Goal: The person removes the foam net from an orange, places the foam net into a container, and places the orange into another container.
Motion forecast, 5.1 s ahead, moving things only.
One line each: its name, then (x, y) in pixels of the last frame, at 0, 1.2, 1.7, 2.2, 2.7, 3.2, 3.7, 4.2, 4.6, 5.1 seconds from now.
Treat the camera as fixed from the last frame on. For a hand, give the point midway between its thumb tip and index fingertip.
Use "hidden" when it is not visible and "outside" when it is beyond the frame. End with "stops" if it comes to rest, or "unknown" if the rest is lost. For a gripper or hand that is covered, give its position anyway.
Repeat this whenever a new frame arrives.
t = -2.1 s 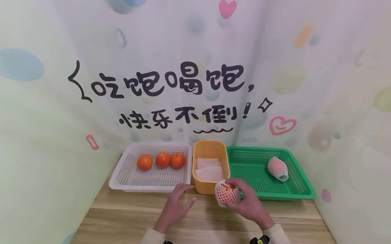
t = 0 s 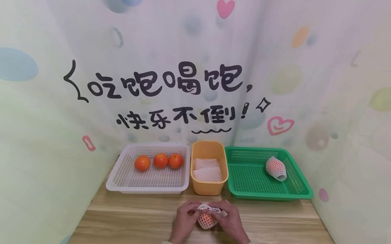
white foam net: (207, 216) (204, 216) (205, 216) (204, 217) (205, 213) (204, 206) (210, 187) (211, 162) (208, 157) (207, 158)
left hand: (204, 207) (197, 210) (202, 211) (198, 214) (203, 212) (204, 213) (205, 218) (206, 217) unknown
right hand: (208, 208) (208, 211) (204, 211) (206, 212) (206, 208) (205, 204) (211, 183) (217, 159) (212, 154) (209, 154)

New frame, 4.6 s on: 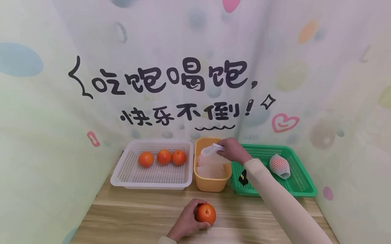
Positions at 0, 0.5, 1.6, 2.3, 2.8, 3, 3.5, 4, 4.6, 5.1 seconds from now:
orange: (205, 215) (205, 215) (198, 207) (174, 179) (171, 169) (171, 166) (173, 166) (175, 173) stops
right hand: (216, 151) (213, 151) (210, 158) (191, 184) (184, 190) (182, 187) stops

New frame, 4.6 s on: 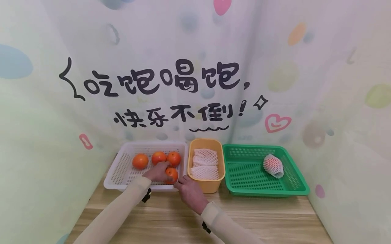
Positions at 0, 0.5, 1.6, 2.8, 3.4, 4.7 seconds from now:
left hand: (175, 172) (173, 169) (179, 179) (179, 185) stops
right hand: (177, 186) (176, 186) (196, 179) (255, 157) (264, 156) (267, 161)

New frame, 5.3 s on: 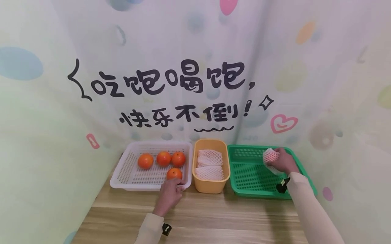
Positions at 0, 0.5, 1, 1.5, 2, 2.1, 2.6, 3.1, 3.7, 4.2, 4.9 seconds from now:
orange: (272, 159) (264, 160) (252, 162) (242, 168) (229, 179) (226, 181) (212, 197) (207, 205) (208, 210) (207, 213) (205, 213)
white foam net: (272, 161) (264, 161) (252, 163) (242, 169) (229, 180) (226, 182) (212, 198) (207, 206) (208, 210) (207, 212) (205, 213)
left hand: (183, 186) (183, 185) (184, 185) (184, 185) (194, 187) (197, 188) (200, 194) (203, 200) (206, 205) (204, 204) (204, 207)
right hand: (271, 157) (262, 157) (251, 159) (241, 165) (229, 177) (227, 180) (214, 196) (208, 207) stops

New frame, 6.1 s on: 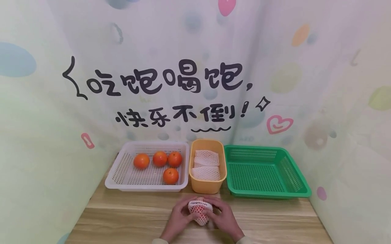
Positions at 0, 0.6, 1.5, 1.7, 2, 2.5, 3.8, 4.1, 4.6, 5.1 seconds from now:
white foam net: (200, 211) (199, 211) (199, 210) (199, 210) (199, 207) (199, 206) (205, 167) stops
right hand: (202, 204) (205, 204) (202, 205) (202, 204) (202, 201) (201, 199) (209, 161) (207, 165) (206, 161) (208, 159)

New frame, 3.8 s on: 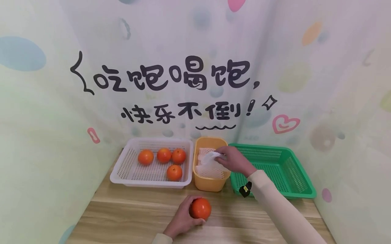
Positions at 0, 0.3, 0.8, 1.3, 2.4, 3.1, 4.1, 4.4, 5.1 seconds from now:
orange: (200, 209) (201, 209) (200, 208) (198, 206) (173, 179) (160, 162) (158, 164) (160, 168) (160, 169)
left hand: (203, 208) (203, 209) (203, 209) (201, 204) (174, 176) (162, 161) (163, 164) (163, 168) (164, 164)
right hand: (214, 159) (211, 163) (210, 159) (213, 158) (194, 178) (182, 189) (181, 183) stops

